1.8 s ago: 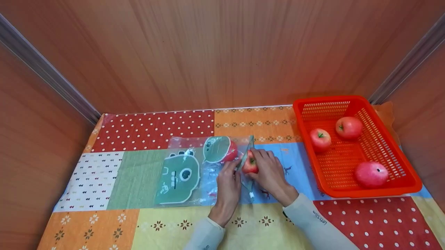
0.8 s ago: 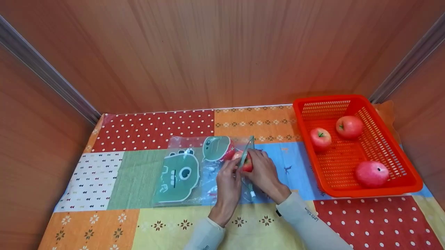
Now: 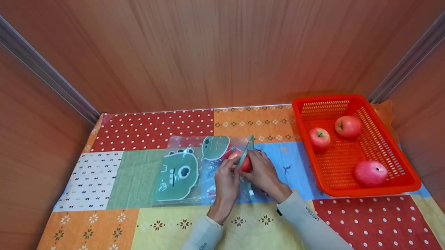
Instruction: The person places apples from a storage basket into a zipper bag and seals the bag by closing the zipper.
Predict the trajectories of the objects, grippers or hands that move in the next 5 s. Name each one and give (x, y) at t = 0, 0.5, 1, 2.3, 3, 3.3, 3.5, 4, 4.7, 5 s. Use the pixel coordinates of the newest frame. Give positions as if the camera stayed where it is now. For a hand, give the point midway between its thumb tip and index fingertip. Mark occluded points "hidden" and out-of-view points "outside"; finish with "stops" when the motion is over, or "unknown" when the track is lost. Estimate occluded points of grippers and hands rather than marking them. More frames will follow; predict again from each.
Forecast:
right hand: (239, 162) (253, 160) (268, 160) (319, 154) (341, 158) (347, 160) (354, 162) (364, 167) (366, 173) (366, 173)

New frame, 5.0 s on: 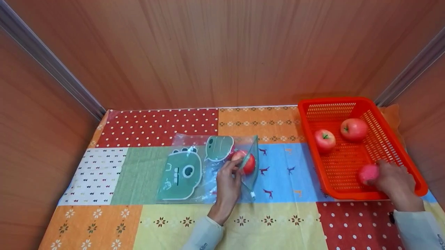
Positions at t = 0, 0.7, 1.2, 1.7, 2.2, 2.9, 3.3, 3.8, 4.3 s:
pink apple: (372, 175) (367, 166) (360, 162) (353, 159) (344, 155) (332, 152) (323, 151) (305, 155) (289, 161)
right hand: (371, 176) (364, 167) (357, 164) (349, 160) (341, 156) (329, 153) (320, 152) (301, 157) (283, 162)

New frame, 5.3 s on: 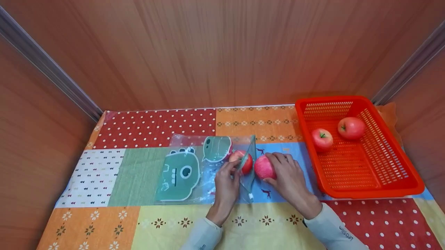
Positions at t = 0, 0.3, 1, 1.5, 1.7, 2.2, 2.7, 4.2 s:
pink apple: (266, 167) (263, 168) (253, 166) (250, 164) (248, 163) (244, 162) stops
right hand: (262, 168) (258, 168) (250, 165) (245, 163) (243, 162) (241, 161) (241, 162) (281, 156)

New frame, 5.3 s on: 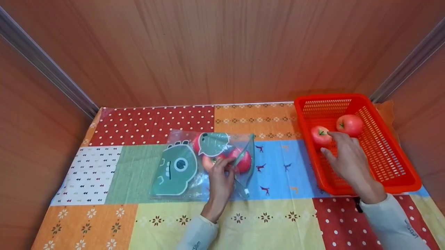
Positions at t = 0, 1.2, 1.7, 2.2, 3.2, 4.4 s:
right hand: (323, 143) (322, 137) (318, 137) (315, 137) (314, 138) (319, 134)

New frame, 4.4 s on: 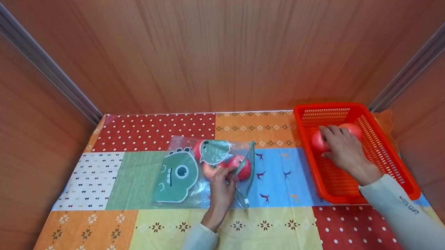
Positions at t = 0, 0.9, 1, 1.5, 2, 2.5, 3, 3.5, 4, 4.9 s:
red apple with green stem: (323, 141) (304, 145) (302, 146) (288, 155) (274, 165) (266, 170) (260, 172) (254, 173) (249, 174) (242, 175)
right hand: (317, 143) (301, 146) (299, 147) (284, 158) (270, 168) (261, 172) (255, 173) (250, 174) (244, 174) (236, 174)

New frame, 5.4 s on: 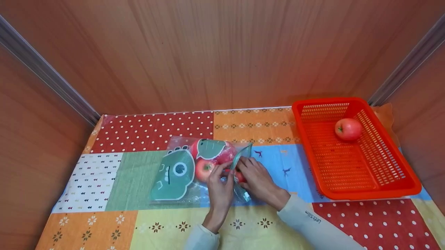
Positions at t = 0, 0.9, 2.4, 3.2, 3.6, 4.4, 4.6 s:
right hand: (231, 171) (231, 170) (278, 164) (326, 144) (339, 135) (340, 133) (341, 132)

